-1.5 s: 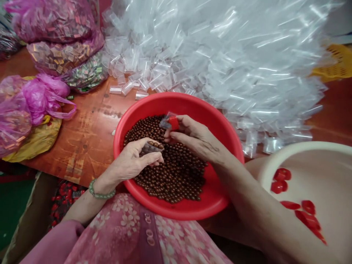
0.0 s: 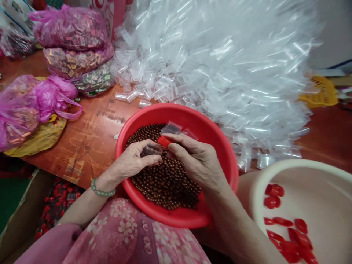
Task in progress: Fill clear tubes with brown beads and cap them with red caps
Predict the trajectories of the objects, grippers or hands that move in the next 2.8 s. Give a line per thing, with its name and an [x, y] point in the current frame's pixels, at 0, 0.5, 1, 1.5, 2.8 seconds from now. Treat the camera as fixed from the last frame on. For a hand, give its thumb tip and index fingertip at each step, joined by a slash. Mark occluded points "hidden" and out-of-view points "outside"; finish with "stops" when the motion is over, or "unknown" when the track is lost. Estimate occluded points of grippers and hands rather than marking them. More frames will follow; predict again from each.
clear plastic tube: [151, 151] [150, 155] [144, 159] [150, 160] [149, 156]
red cap: [165, 142] [162, 147] [156, 147] [158, 145] [152, 149]
left hand: [164, 158]/[164, 153] [161, 143]/[158, 160] [151, 140]/[158, 155] [159, 145]/[160, 163] [167, 162]/[158, 165]
right hand: [169, 144]/[160, 137] [162, 152]/[158, 146] [163, 154]/[155, 137] [160, 150]/[158, 134] [148, 167]/[150, 145]

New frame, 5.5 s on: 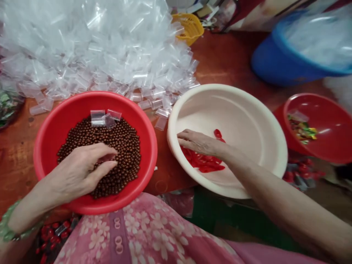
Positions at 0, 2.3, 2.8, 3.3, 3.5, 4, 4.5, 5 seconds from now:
cream plastic basin: [228, 141] hidden [241, 147] [207, 133] stops
bunch of red caps: [203, 156] [120, 143] [120, 143] [124, 144] [114, 148] [127, 152] [124, 158] [124, 158]
clear plastic tube: [109, 121] [109, 121] [109, 121] [109, 121] [109, 121] [108, 126] [106, 131] [90, 138]
clear plastic tube: [98, 118] [98, 118] [98, 118] [98, 118] [98, 118] [101, 122] [91, 128] [79, 136]
left hand: [116, 163]/[119, 158] [110, 156]/[110, 140] [98, 153]/[101, 155] [117, 159]/[123, 158] [117, 185]/[124, 180] [95, 135]/[98, 128] [93, 133]/[96, 127] [84, 142]/[82, 142]

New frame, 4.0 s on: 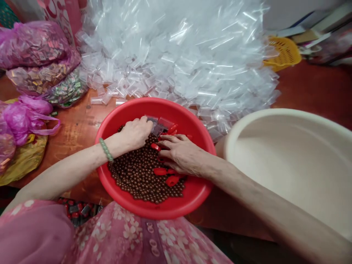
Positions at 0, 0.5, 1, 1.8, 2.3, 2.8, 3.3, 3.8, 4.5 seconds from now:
clear plastic tube: [158, 129] [154, 133] [146, 136] [132, 135] [130, 143] [127, 155] [129, 150] [122, 150] [120, 149]
clear plastic tube: [151, 122] [143, 126] [134, 131] [112, 128] [113, 127] hidden hidden hidden hidden
left hand: [145, 134]/[147, 128] [141, 131]/[143, 126] [145, 138]/[140, 137] [113, 133]/[119, 126] [113, 132]/[119, 123] [121, 132]/[122, 121] [133, 155]/[138, 140] [127, 153]/[131, 145] [127, 153]/[129, 150]
right hand: [165, 162]/[160, 157] [161, 137]/[161, 138] [143, 143]/[139, 133] [132, 141]/[129, 137] [130, 154]/[123, 155] [124, 168]/[121, 157] [130, 158]/[119, 145] [126, 154]/[122, 148] [125, 146]/[118, 147]

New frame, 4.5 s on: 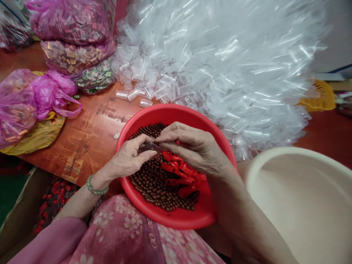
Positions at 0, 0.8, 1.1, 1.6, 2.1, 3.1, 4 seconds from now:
clear plastic tube: [150, 147] [150, 140] [150, 144] [156, 157] [151, 155] [154, 157] [155, 157]
red cap: hidden hidden hidden [186, 145] [169, 157] [164, 147] [159, 150]
left hand: [158, 153]/[158, 150] [159, 145]/[159, 140] [164, 148]/[161, 146] [174, 159]/[171, 159] [169, 157]/[162, 157] [169, 163]/[167, 155] [162, 163]/[164, 158]
right hand: [163, 146]/[156, 145] [170, 155]/[171, 157] [168, 156]/[168, 155] [187, 149]/[186, 140] [177, 160]/[162, 155] [162, 150]/[165, 144] [160, 151]/[163, 149]

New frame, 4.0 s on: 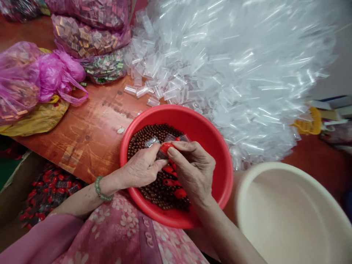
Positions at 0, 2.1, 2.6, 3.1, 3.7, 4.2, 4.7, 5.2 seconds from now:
clear plastic tube: [161, 155] [66, 189] hidden hidden hidden hidden hidden hidden
clear plastic tube: [152, 142] [154, 143] [149, 152] [144, 162] [160, 154] [166, 155] [162, 147] [163, 144]
red cap: [167, 148] [71, 180] hidden hidden hidden hidden hidden hidden
left hand: [167, 161]/[170, 157] [75, 172]/[80, 178] [70, 185]/[72, 182] [126, 172]/[131, 165] [163, 161]/[170, 143] [172, 161]/[175, 154] [173, 153]/[170, 148] [176, 155]/[175, 148]
right hand: [168, 149]/[172, 147] [157, 150]/[150, 140] [149, 152]/[145, 152] [144, 173]/[136, 161] [164, 169]/[161, 165] [177, 163]/[173, 153] [176, 155]/[175, 152] [168, 158]/[166, 159]

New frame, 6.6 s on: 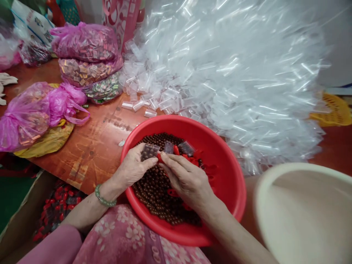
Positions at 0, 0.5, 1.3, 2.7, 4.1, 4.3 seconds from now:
clear plastic tube: [150, 152] [161, 152] [158, 158] [154, 156] [148, 154] [147, 154]
red cap: [161, 157] [178, 148] [163, 146] [159, 146] [152, 143] [150, 141]
left hand: [161, 160]/[160, 151] [160, 156]/[165, 151] [164, 169]/[169, 163] [165, 163]/[167, 159] [149, 144]/[156, 156] [147, 141]/[157, 153]
right hand: [164, 164]/[156, 155] [179, 145]/[174, 140] [166, 144]/[159, 142] [163, 147]/[159, 144] [142, 159]/[153, 143] [137, 165]/[150, 139]

